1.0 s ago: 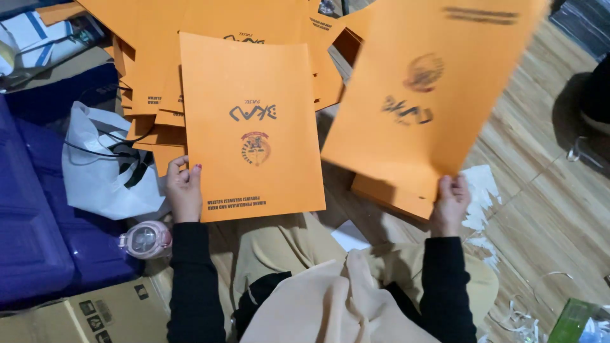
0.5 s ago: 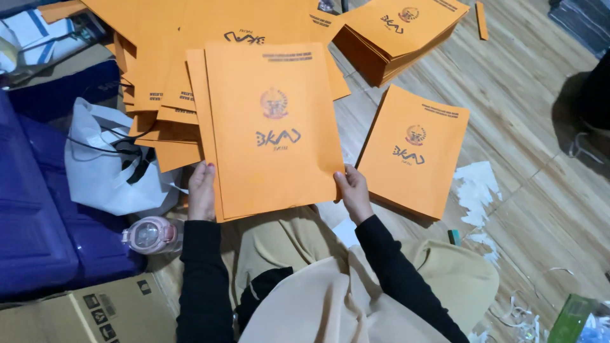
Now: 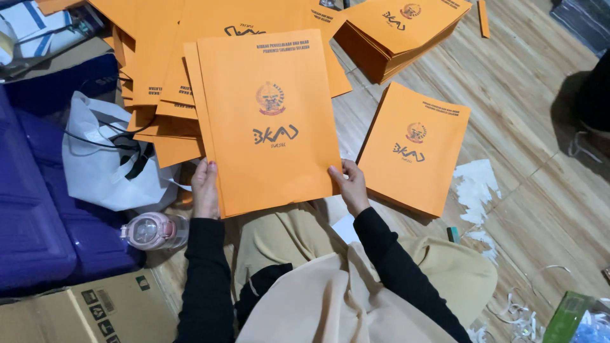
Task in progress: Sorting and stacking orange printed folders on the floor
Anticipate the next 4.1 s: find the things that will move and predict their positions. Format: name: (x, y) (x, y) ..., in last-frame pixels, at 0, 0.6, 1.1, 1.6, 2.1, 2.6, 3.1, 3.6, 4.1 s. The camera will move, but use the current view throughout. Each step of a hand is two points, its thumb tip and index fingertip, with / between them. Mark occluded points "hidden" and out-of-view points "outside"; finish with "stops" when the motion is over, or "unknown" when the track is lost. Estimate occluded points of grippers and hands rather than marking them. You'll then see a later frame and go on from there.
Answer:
orange printed folder: (272, 119) (509, 95) (475, 107) (384, 73) (254, 131) (275, 135) (319, 136) (464, 171) (500, 142)
orange printed folder: (200, 129) (259, 111) (244, 105) (232, 101) (238, 213) (217, 146) (232, 124) hidden hidden
left hand: (211, 162)/(214, 153) (205, 135)/(204, 116) unknown
right hand: (331, 164)/(331, 161) (489, 182)/(499, 181) (464, 186)/(469, 184) (425, 145)/(429, 136) (338, 151)/(336, 143) (353, 168)/(349, 168) (362, 184)/(361, 187) (433, 219)/(434, 206) (490, 203)/(492, 204)

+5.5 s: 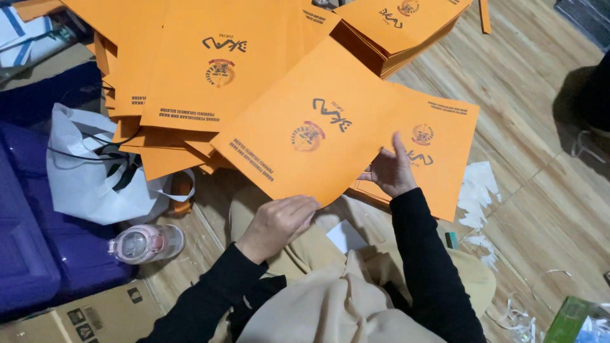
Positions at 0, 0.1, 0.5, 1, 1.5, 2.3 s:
orange printed folder: (315, 129) (319, 131) (351, 126) (399, 158) (464, 135) (427, 157)
orange printed folder: (221, 59) (221, 59) (221, 59) (221, 59) (221, 59) (357, 268)
left hand: (312, 216)/(319, 209) (316, 223)/(323, 215) (338, 231)/(338, 217) (330, 192)/(338, 175) (317, 138)/(308, 93) (272, 203)/(277, 222)
right hand: (395, 137)/(362, 154) (362, 154)/(364, 169) (387, 167)/(394, 157) (419, 203)/(428, 210) (515, 176)/(526, 171) (410, 174)/(383, 158)

